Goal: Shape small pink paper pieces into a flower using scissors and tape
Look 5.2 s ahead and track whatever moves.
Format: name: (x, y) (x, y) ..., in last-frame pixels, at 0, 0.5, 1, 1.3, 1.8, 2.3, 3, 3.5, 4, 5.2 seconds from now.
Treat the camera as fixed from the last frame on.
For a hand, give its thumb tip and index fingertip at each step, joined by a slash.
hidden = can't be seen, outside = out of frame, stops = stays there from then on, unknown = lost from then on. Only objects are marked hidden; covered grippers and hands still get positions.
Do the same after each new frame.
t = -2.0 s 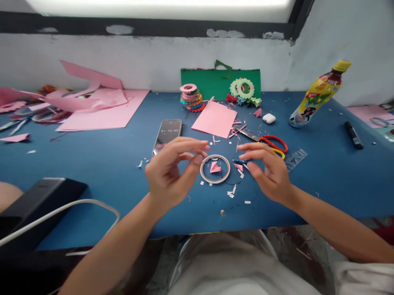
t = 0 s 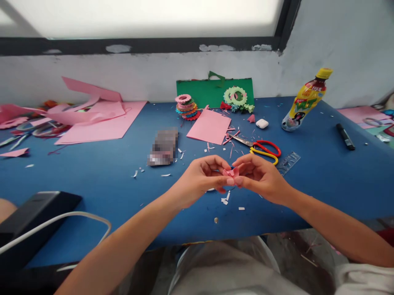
folded pink paper flower: (231, 174) (233, 173) (233, 176) (235, 183) (234, 183) (234, 181) (218, 158) (221, 164) (226, 167) (231, 175)
small folded pink paper petal: hidden hidden hidden hidden hidden hidden (230, 175) (230, 179) (241, 170) hidden
left hand: (236, 182)/(230, 173) (234, 178)/(229, 171) (236, 179)/(239, 167) (241, 189)/(243, 176) (242, 191)/(243, 174) (239, 185)/(240, 173) (224, 160)/(224, 152) (228, 168)/(229, 156) (231, 173)/(231, 163) (238, 182)/(238, 172)
right hand: (236, 184)/(233, 168) (235, 195)/(233, 169) (242, 187)/(241, 173) (244, 179)/(243, 174) (243, 177)/(242, 175) (246, 173)/(240, 173) (233, 179)/(233, 176) (235, 180)/(227, 178) (247, 168)/(240, 165) (238, 180)/(233, 178)

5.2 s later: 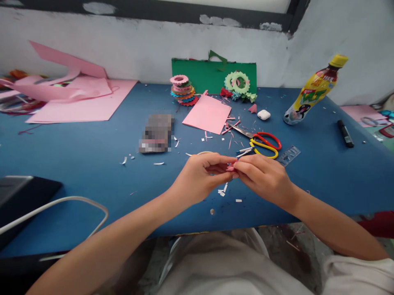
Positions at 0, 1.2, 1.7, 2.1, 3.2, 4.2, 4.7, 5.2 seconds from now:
folded pink paper flower: (231, 167) (237, 163) (237, 166) (237, 168) (237, 167) (236, 162) (233, 165) (214, 156)
left hand: (239, 175)/(238, 164) (239, 171)/(239, 159) (240, 170)/(233, 170) (239, 167)/(232, 170) (239, 176)/(242, 160) (235, 169)/(243, 159) (235, 164)/(236, 159) (212, 153)/(217, 155)
right hand: (238, 172)/(233, 170) (242, 163)/(242, 157) (241, 169)/(242, 167) (246, 173)/(241, 172) (242, 170)/(244, 167) (238, 162)/(246, 151) (248, 164)/(255, 151) (256, 139)/(255, 134)

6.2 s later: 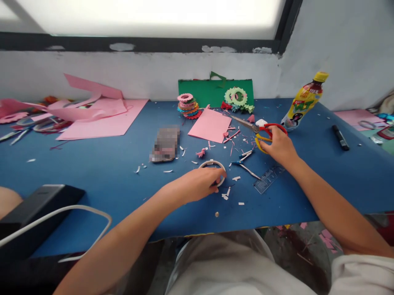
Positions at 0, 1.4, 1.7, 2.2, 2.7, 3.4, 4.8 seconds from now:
red and yellow scissors: (257, 129) (274, 130) (276, 138) (270, 153) (266, 144) (263, 145) (254, 143)
white tape roll: (212, 174) (228, 152) (240, 170) (238, 187) (242, 172) (243, 172) (213, 150)
left hand: (217, 189)/(226, 181) (225, 172)/(233, 172) (236, 187)/(245, 189) (237, 177)/(250, 182) (239, 195)/(245, 193) (242, 193)/(242, 193) (223, 155)/(217, 139)
right hand: (260, 141)/(266, 129) (258, 141)/(266, 135) (246, 156)/(256, 150) (239, 169)/(249, 164) (240, 161)/(250, 154) (239, 159)/(249, 153) (252, 152)/(258, 142)

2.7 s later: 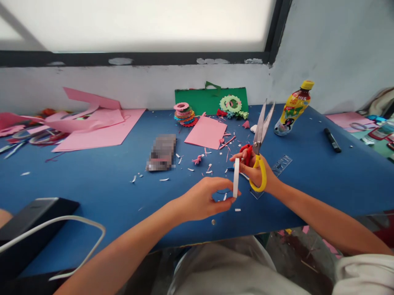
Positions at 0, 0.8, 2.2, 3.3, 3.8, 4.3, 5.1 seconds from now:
red and yellow scissors: (257, 150) (255, 150) (248, 149) (247, 150) (255, 148) stops
white tape roll: (236, 178) (237, 178) (208, 157) (212, 157) (208, 186) stops
left hand: (234, 200)/(240, 198) (237, 199)/(237, 198) (217, 161)/(212, 146) (219, 167)/(215, 154) (221, 187)/(225, 181) (224, 177)/(227, 177) (211, 164)/(213, 145)
right hand: (234, 166)/(244, 159) (233, 165)/(243, 158) (247, 157)/(252, 147) (246, 156)/(253, 147) (257, 152)/(263, 148) (228, 179)/(226, 176) (232, 172)/(231, 173)

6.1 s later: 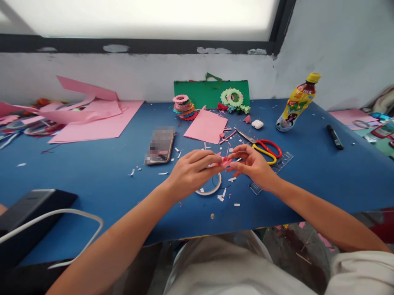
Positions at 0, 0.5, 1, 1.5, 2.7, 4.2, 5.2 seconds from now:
red and yellow scissors: (255, 143) (255, 143) (255, 143) (255, 143) (255, 143) (255, 145) (253, 158)
folded pink paper flower: (225, 162) (228, 169) (229, 170) (227, 167) (228, 169) (225, 171) (209, 169)
left hand: (216, 171)/(227, 170) (225, 176)/(232, 162) (231, 175)/(233, 165) (229, 169)/(230, 160) (230, 170)/(231, 161) (227, 174)/(229, 173) (210, 168)/(210, 166)
right hand: (231, 165)/(234, 152) (231, 168)/(236, 155) (233, 170)/(237, 156) (235, 169)/(234, 167) (235, 169)/(233, 168) (257, 149)/(264, 147) (254, 155)/(265, 151)

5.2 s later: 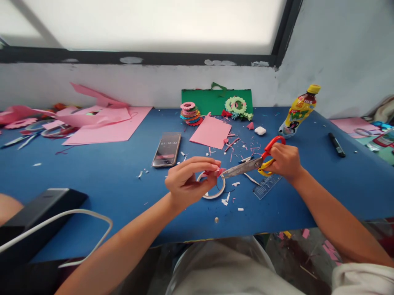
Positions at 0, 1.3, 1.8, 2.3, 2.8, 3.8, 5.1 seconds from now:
red and yellow scissors: (256, 164) (263, 167) (267, 167) (268, 166) (270, 164) (271, 161) (248, 156)
folded pink paper flower: (218, 172) (226, 185) (229, 190) (226, 189) (223, 187) (224, 185) (228, 177)
left hand: (217, 172)/(218, 170) (228, 188)/(232, 188) (228, 191)/(233, 193) (227, 190)/(232, 193) (227, 187)/(232, 189) (224, 183)/(226, 184) (231, 177)/(231, 179)
right hand: (258, 161)/(268, 157) (260, 162)/(272, 158) (262, 163)/(276, 159) (262, 162)/(276, 159) (262, 159)/(278, 158) (263, 157)/(278, 152) (234, 177)/(241, 171)

